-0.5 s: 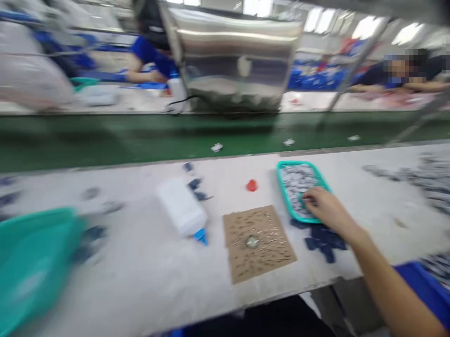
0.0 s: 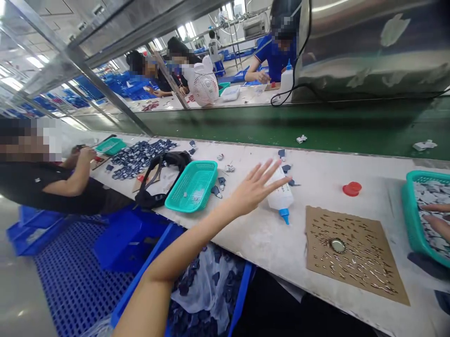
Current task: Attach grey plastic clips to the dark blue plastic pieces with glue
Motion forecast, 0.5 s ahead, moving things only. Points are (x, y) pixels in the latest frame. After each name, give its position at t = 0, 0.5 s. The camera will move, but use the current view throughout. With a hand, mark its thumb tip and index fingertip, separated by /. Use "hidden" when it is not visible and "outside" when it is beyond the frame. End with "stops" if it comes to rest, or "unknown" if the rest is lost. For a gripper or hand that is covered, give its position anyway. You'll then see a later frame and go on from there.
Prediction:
white plastic glue bottle with blue cap: (279, 190) (246, 155)
left hand: (252, 188)/(285, 180) (254, 163)/(240, 150)

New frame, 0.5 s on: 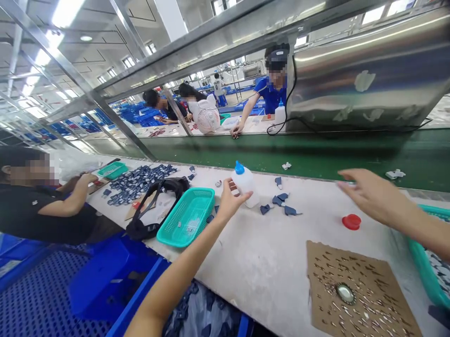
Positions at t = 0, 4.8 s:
white plastic glue bottle with blue cap: (245, 185) (258, 192)
left hand: (254, 194)/(240, 180) (221, 317)/(216, 309)
right hand: (319, 174)/(323, 167) (409, 329)/(393, 309)

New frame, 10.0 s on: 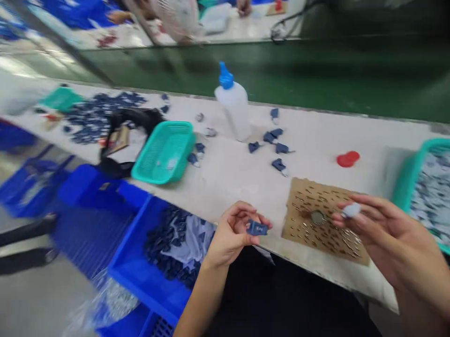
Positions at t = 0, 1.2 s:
dark blue plastic piece: (257, 228) (285, 213)
grey plastic clip: (351, 211) (339, 224)
left hand: (261, 246)/(250, 217) (291, 223)/(286, 211)
right hand: (356, 222)/(354, 203) (347, 234)/(339, 223)

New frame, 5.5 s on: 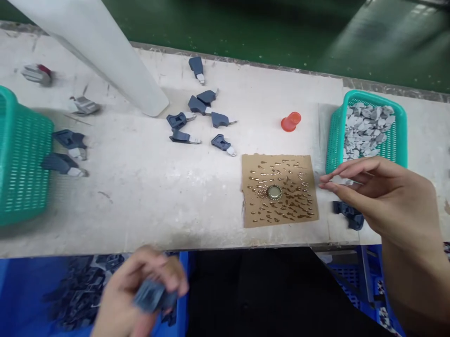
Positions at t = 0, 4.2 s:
grey plastic clip: (320, 179) (190, 123)
right hand: (330, 185)/(342, 177) (324, 196)/(329, 188)

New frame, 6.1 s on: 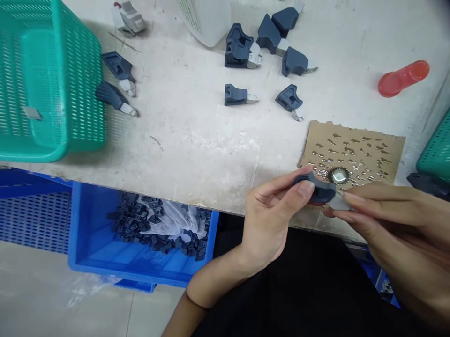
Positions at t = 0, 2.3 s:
dark blue plastic piece: (316, 188) (240, 109)
grey plastic clip: (339, 200) (257, 114)
left hand: (315, 181)/(308, 171) (160, 236)/(157, 231)
right hand: (340, 225)/(336, 209) (392, 191)/(394, 189)

